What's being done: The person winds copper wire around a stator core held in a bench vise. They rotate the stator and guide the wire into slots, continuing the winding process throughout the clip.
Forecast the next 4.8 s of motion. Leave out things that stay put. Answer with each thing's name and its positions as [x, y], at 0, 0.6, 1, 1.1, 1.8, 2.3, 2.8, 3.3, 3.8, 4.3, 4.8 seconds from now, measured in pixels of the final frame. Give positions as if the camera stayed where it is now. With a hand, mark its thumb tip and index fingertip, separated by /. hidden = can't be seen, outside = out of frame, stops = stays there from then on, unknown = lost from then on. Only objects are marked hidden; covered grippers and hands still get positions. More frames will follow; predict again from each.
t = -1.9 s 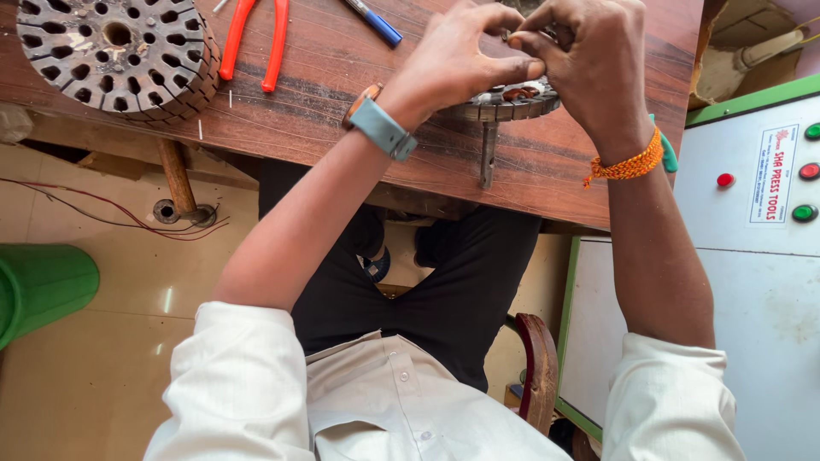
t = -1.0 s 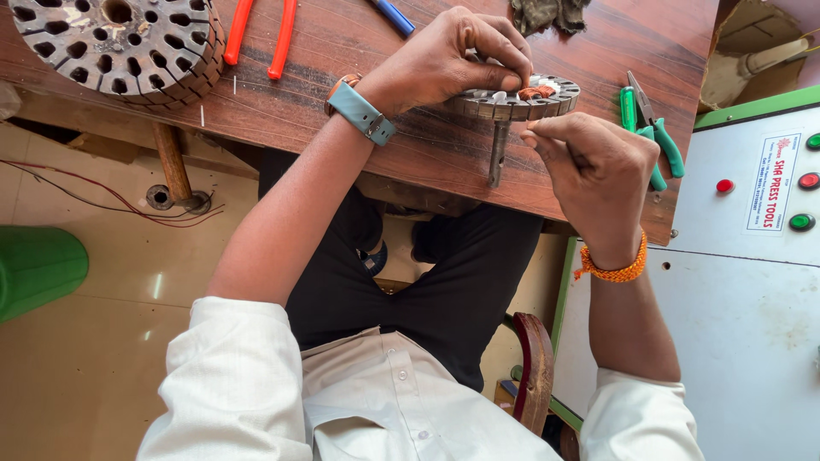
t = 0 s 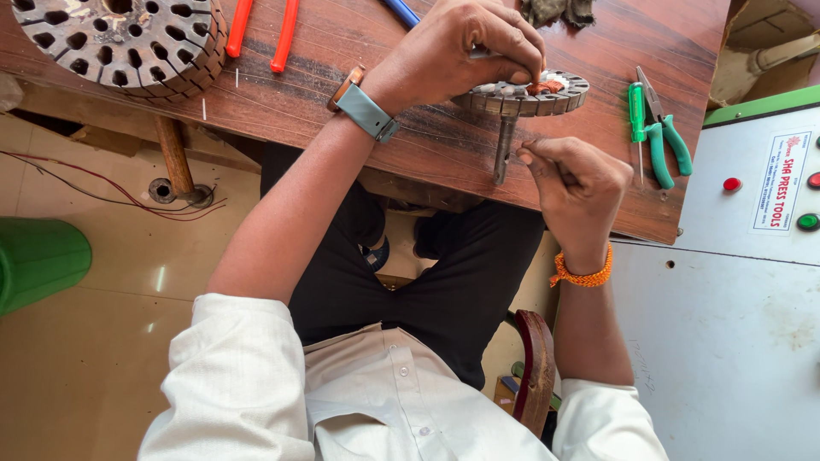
thin copper winding wire: [534, 109] [531, 155] [566, 108] [563, 104] [529, 47] [539, 68] [538, 107] [528, 110] [538, 149] [568, 101] [570, 130]
left hand: [527, 83]/[539, 70] [533, 129]/[541, 64] [509, 116]/[515, 81] [507, 117]/[515, 82] [518, 107]/[509, 74] [537, 79]/[548, 65] [529, 84]/[542, 73] [529, 79]/[539, 70] [510, 119]/[529, 74] [496, 115]/[520, 78] [498, 128]/[525, 85]
right hand: [525, 148]/[532, 146] [543, 171]/[551, 173] [584, 102]/[589, 113] [582, 96]/[588, 105] [548, 41]/[563, 37] [545, 52]/[557, 46] [538, 128]/[550, 126] [520, 143]/[521, 135] [558, 165]/[557, 163] [586, 92]/[591, 104] [584, 116]/[593, 125]

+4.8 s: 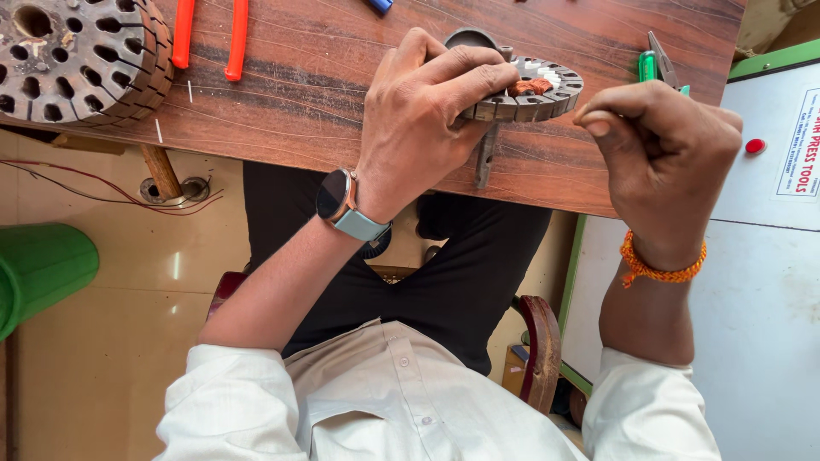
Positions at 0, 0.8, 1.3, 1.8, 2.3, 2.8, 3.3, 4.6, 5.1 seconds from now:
slotted stator disc on a shaft: [512, 88] [488, 90] [464, 96] [483, 97] [484, 92] [479, 90] [481, 90] [477, 89] [485, 91]
thin copper winding wire: [566, 117] [507, 14] [477, 82] [470, 120] [474, 115] [465, 116] [469, 116] [546, 111] [541, 102]
left hand: [488, 114]/[515, 66] [519, 66]/outside [452, 86]/[465, 80] [464, 94]/[471, 87] [468, 86]/[475, 71] [462, 80]/[471, 66] [462, 83]/[472, 69] [451, 111]/[466, 73] [463, 117]/[475, 76]
right hand: [582, 101]/[593, 109] [517, 13]/[524, 10] [499, 73]/[515, 69] [484, 148]/[493, 149] [478, 140]/[487, 140] [469, 148]/[477, 149] [466, 153]/[476, 153] [568, 114]/[575, 115] [556, 91]/[570, 92]

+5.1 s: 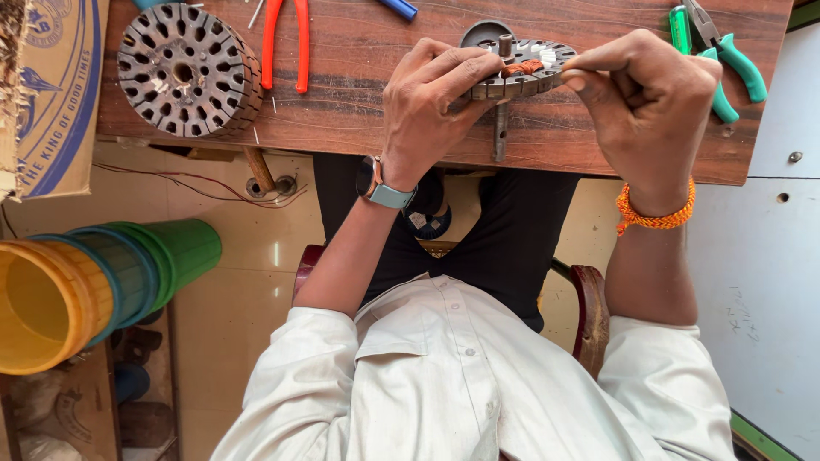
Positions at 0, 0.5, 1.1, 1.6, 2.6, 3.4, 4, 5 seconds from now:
slotted stator disc on a shaft: [511, 69] [515, 68] [507, 62] [507, 69] [522, 64] [526, 66] stops
thin copper winding wire: [555, 73] outside outside [523, 53] [557, 117] [559, 77] [525, 26] [542, 72]
left hand: [495, 95]/[498, 58] [499, 98]/[494, 54] [537, 15]/outside [516, 50]/[527, 36] [526, 91]/[511, 51] [526, 96]/[507, 57] [529, 56]/[508, 35] [530, 54]/[539, 38]
right hand: [567, 61]/[581, 60] outside outside [528, 66]/[535, 62] [573, 116]/[576, 114] [574, 62]/[581, 56] [536, 13]/[543, 7] [551, 93]/[559, 88]

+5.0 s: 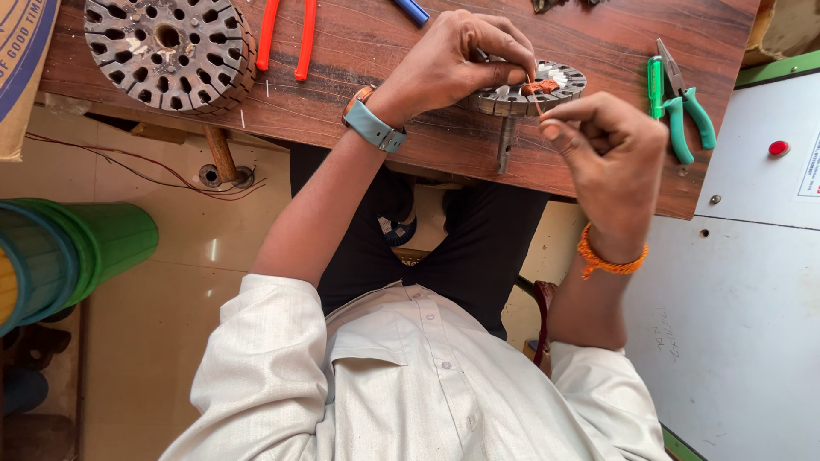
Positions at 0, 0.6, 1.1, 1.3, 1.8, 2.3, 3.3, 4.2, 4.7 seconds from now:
thin copper winding wire: [536, 99] [512, 133] [585, 126] [579, 106] [565, 141] [574, 88] [558, 36] [540, 69] [528, 100]
left hand: [524, 80]/[534, 66] [522, 96]/[523, 67] [499, 108]/[518, 71] [507, 122]/[522, 75] [526, 117]/[515, 79] [532, 114]/[515, 81] [532, 112]/[516, 79] [527, 75]/[532, 66] [525, 81]/[533, 67]
right hand: [544, 119]/[552, 115] [506, 161]/[511, 166] [598, 125]/[605, 130] [593, 102]/[600, 114] [580, 137]/[591, 142] [587, 79]/[599, 87] [573, 25]/[582, 25] [544, 61]/[561, 63] [526, 117]/[537, 121]

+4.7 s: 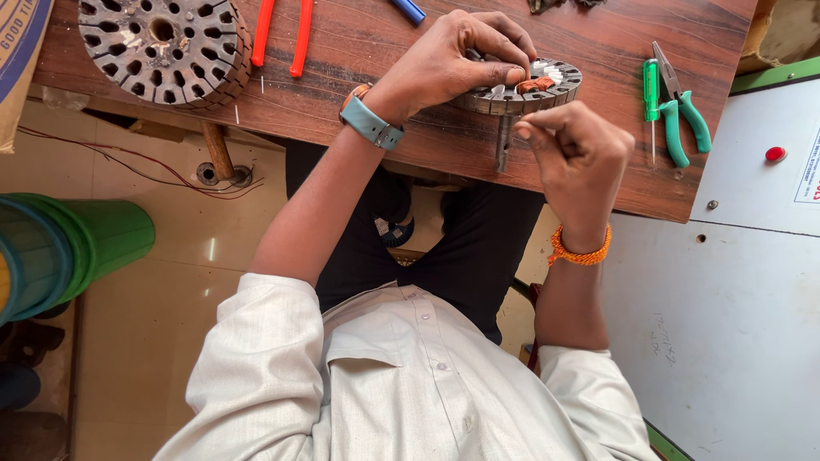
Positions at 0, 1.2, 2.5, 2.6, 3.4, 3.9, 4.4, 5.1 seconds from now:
thin copper winding wire: [524, 101] [547, 101] [525, 94] [524, 101] [524, 145] [548, 108] [558, 97] [557, 46]
left hand: [521, 82]/[529, 68] [507, 112]/[506, 77] [522, 83]/[532, 70] [522, 82]/[532, 70] [517, 117]/[512, 74] [500, 109]/[507, 72] [501, 113]/[509, 80] [506, 116]/[507, 79]
right hand: [522, 118]/[532, 122] [562, 87]/[572, 92] [531, 103]/[541, 102] [526, 117]/[539, 114] [531, 155]/[536, 156] [561, 103]/[569, 111] [573, 91]/[581, 93] [564, 34]/[579, 38]

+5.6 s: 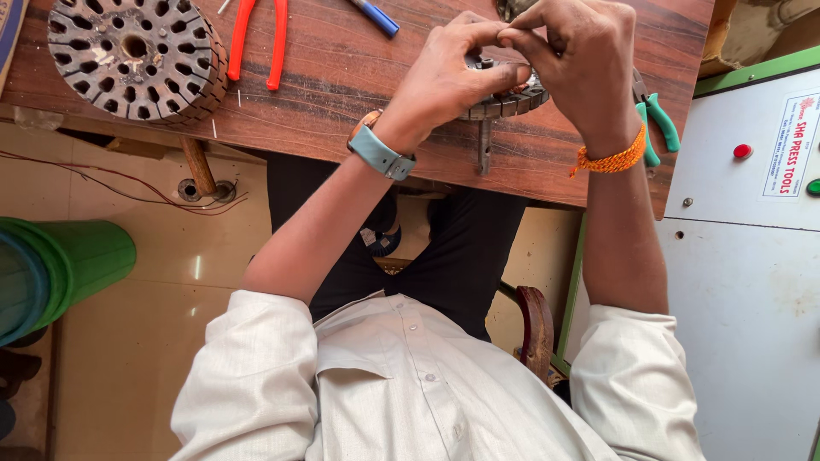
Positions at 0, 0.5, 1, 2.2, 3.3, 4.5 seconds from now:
thin copper winding wire: [502, 33] [501, 108] [495, 114] [511, 65] [500, 103] [530, 133]
left hand: [526, 72]/[520, 47] [495, 88]/[504, 75] [498, 84]/[505, 71] [478, 119]/[497, 79] [494, 88]/[503, 74] [490, 119]/[489, 82]
right hand: [504, 26]/[518, 28] [505, 121]/[516, 121] [493, 146]/[495, 150] [524, 55]/[528, 53] [506, 125]/[515, 118] [549, 139]/[549, 134]

